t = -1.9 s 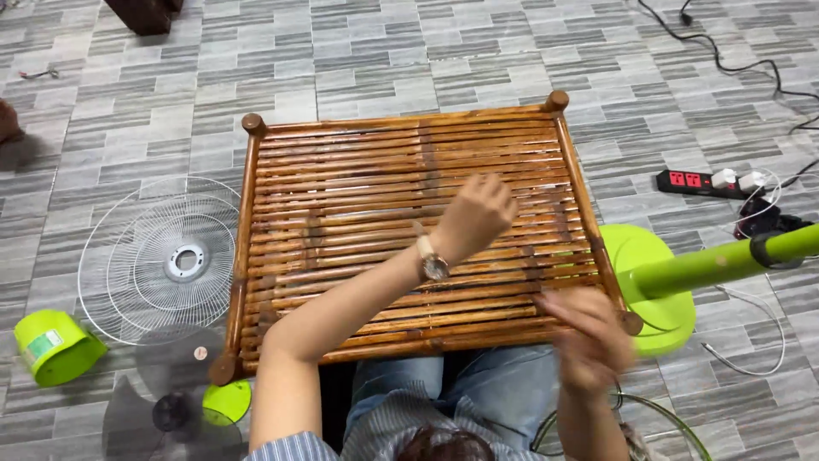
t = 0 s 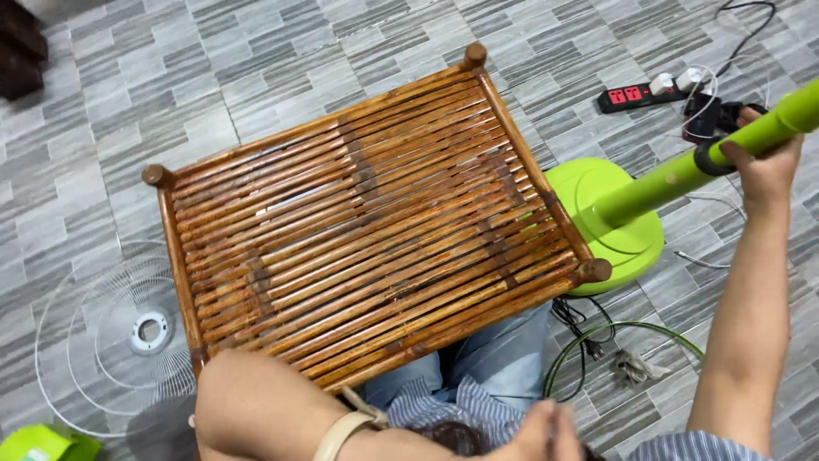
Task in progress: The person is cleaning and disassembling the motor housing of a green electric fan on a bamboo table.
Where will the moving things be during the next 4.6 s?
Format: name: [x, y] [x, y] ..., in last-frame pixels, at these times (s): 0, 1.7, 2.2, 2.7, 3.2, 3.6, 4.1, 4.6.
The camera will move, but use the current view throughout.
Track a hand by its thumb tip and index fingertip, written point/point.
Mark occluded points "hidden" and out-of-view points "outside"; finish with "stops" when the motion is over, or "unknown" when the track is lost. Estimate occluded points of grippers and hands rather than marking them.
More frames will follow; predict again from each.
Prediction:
green electric fan body: [685, 175] hidden hidden [669, 174] [597, 138] [590, 203] [582, 215] [574, 219]
left hand: [537, 412]/[541, 406] [266, 378]/[260, 361] [262, 379]/[257, 365] [253, 383]/[248, 374] [256, 382]/[250, 372] [256, 381]/[249, 372] [267, 330]/[254, 311] [313, 281]/[309, 265]

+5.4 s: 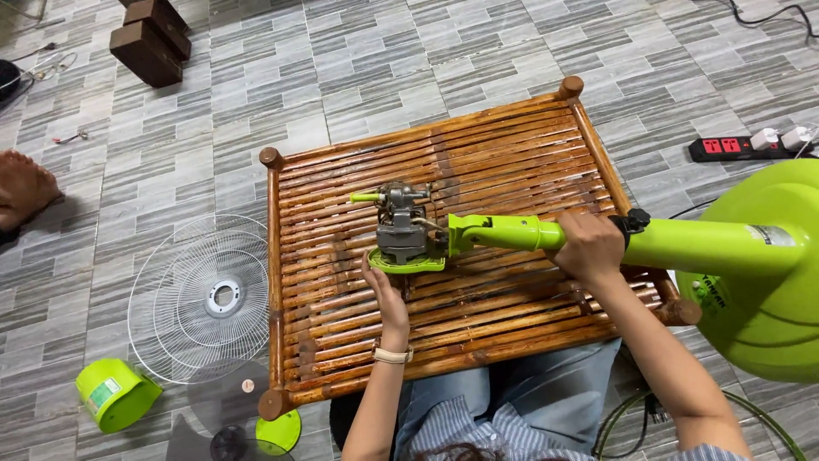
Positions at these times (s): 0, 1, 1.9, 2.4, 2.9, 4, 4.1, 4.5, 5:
green electric fan body: [646, 242] [580, 219] [557, 187] [552, 187] [544, 173] stops
small pale rag: hidden hidden hidden hidden hidden outside outside [648, 444] hidden
left hand: [370, 266]/[364, 250] [304, 279]/[305, 262] [329, 274]/[311, 268] [326, 289]/[291, 275] [460, 301]/[463, 275] [560, 350]/[597, 323] [560, 356]/[596, 329] [558, 365]/[594, 335] [551, 375]/[583, 348]
right hand: [550, 238]/[564, 225] [483, 230]/[496, 219] [486, 208]/[487, 193] [482, 234]/[481, 199] [711, 391]/[721, 385] outside outside/[618, 456] [648, 438]/[651, 433] [682, 428]/[685, 425]

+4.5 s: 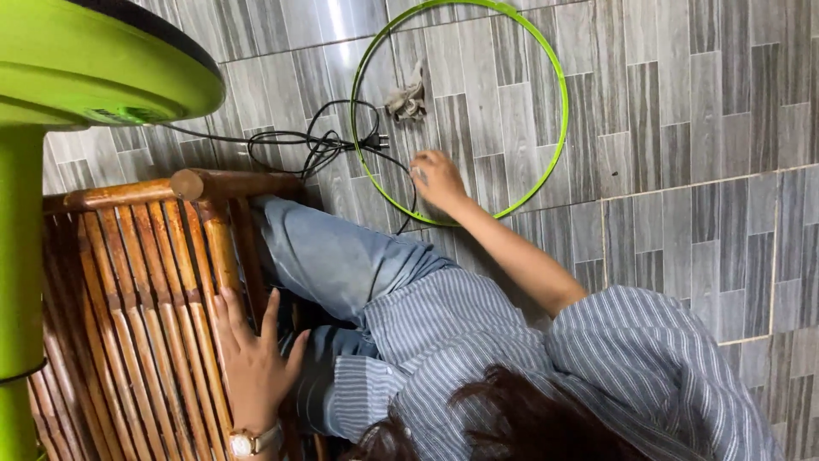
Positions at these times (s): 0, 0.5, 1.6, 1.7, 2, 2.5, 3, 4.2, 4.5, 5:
green electric fan body: [18, 269] [18, 269] [18, 269] [18, 269] [18, 269] [18, 269] [18, 269] [26, 268] [13, 278] [27, 254]
gray-brown cleaning rag: hidden [408, 143] [200, 385] [205, 378] [281, 251] [497, 84] [267, 209] outside outside outside
small pale rag: [420, 175] hidden outside outside outside [387, 201] hidden hidden hidden hidden
left hand: [305, 331]/[272, 291] [312, 348]/[284, 312] outside outside outside [374, 219]/[310, 193] outside outside outside outside
right hand: [414, 174]/[411, 167] [412, 129]/[411, 122] [229, 380]/[201, 371] [226, 372]/[199, 361] [300, 244]/[284, 233] [519, 90]/[512, 65] [265, 205]/[245, 185] outside [20, 354]/outside [80, 265]/outside

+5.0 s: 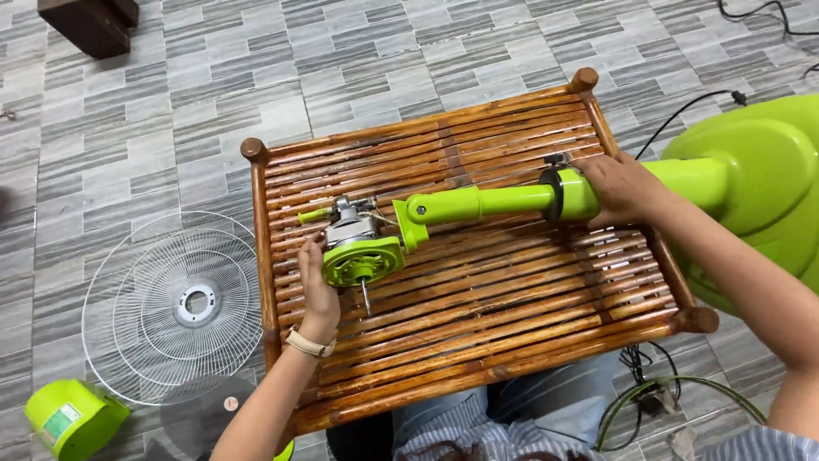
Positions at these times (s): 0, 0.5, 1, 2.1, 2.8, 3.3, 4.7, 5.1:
green electric fan body: [586, 192] [587, 169] [571, 137] [576, 159] [583, 160] [590, 159] [590, 159] [597, 152]
gray-brown cleaning rag: [569, 163] [567, 132] [537, 116] [551, 135] [580, 202] [575, 196] [515, 337] [484, 333]
left hand: [311, 243]/[317, 233] [312, 287]/[324, 265] [370, 354]/[362, 327] [378, 328]/[374, 307] [372, 334]/[369, 313] [344, 345]/[349, 324] [457, 367]/[456, 369] [477, 372]/[478, 370]
right hand: [591, 223]/[574, 159] [608, 202]/[577, 131] [590, 156]/[546, 110] [596, 178]/[558, 130] [608, 205]/[600, 199] [603, 202]/[598, 193] [535, 343]/[528, 332] [501, 337]/[494, 326]

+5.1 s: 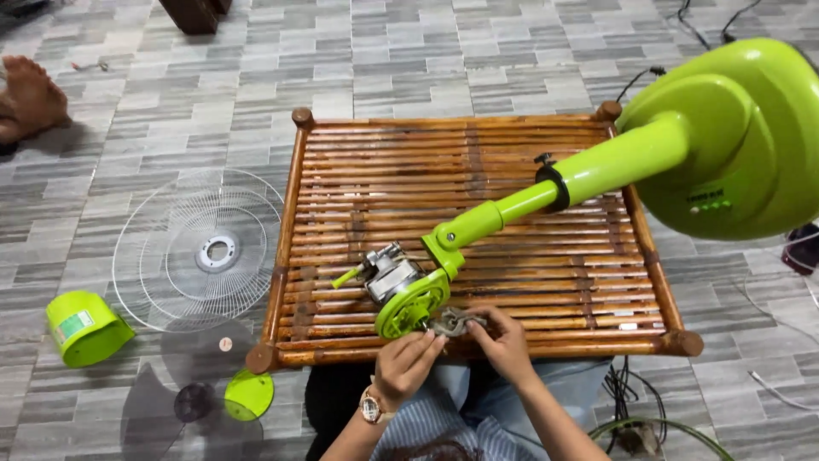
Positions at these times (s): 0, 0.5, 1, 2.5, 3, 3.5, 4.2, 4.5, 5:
green electric fan body: [582, 175] [582, 179] [580, 175] [594, 192] [594, 192] [579, 173] [597, 183] [591, 183] [586, 166]
gray-brown cleaning rag: [456, 321] [444, 324] hidden [427, 315] [424, 306] [417, 318] [405, 305] [404, 303] [415, 301]
left hand: [439, 344]/[440, 340] [435, 339]/[433, 309] [424, 323]/[435, 292] unknown
right hand: [470, 328]/[466, 318] [449, 322]/[449, 318] [438, 324]/[433, 326] [419, 327]/[421, 321] [424, 316]/[424, 313] [419, 305]/[417, 314] [404, 289]/[405, 299] [405, 290]/[403, 299] [415, 293]/[411, 291]

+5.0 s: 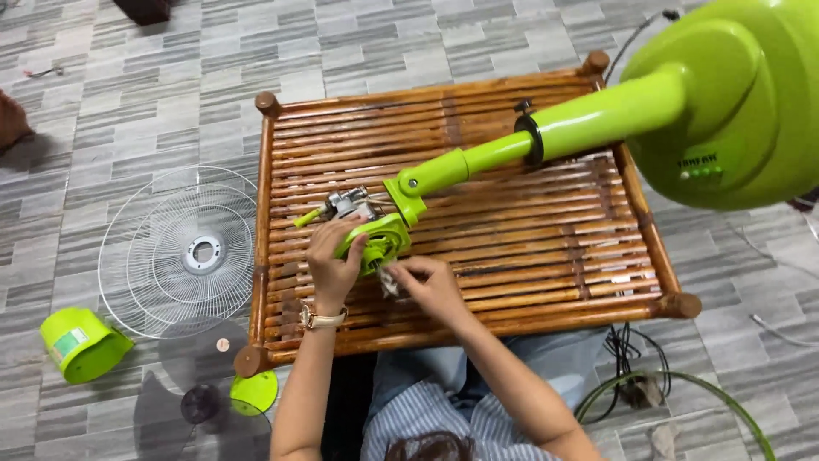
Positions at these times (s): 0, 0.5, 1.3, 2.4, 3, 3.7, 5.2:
green electric fan body: [559, 129] [561, 143] [558, 134] [550, 153] stops
gray-brown cleaning rag: [390, 282] [385, 275] [437, 281] [425, 267] [405, 251] [404, 276] [414, 334]
left hand: [368, 235]/[366, 229] [368, 234]/[366, 230] [369, 232]/[362, 223] [405, 273]/[403, 277] [395, 289]/[406, 290] [392, 290]/[406, 301] [414, 332]/[411, 322]
right hand: [390, 273]/[386, 273] [383, 290]/[379, 285] [434, 301]/[430, 283] [429, 273]/[430, 255] [412, 254]/[408, 247] [411, 278]/[404, 274] [421, 332]/[415, 327]

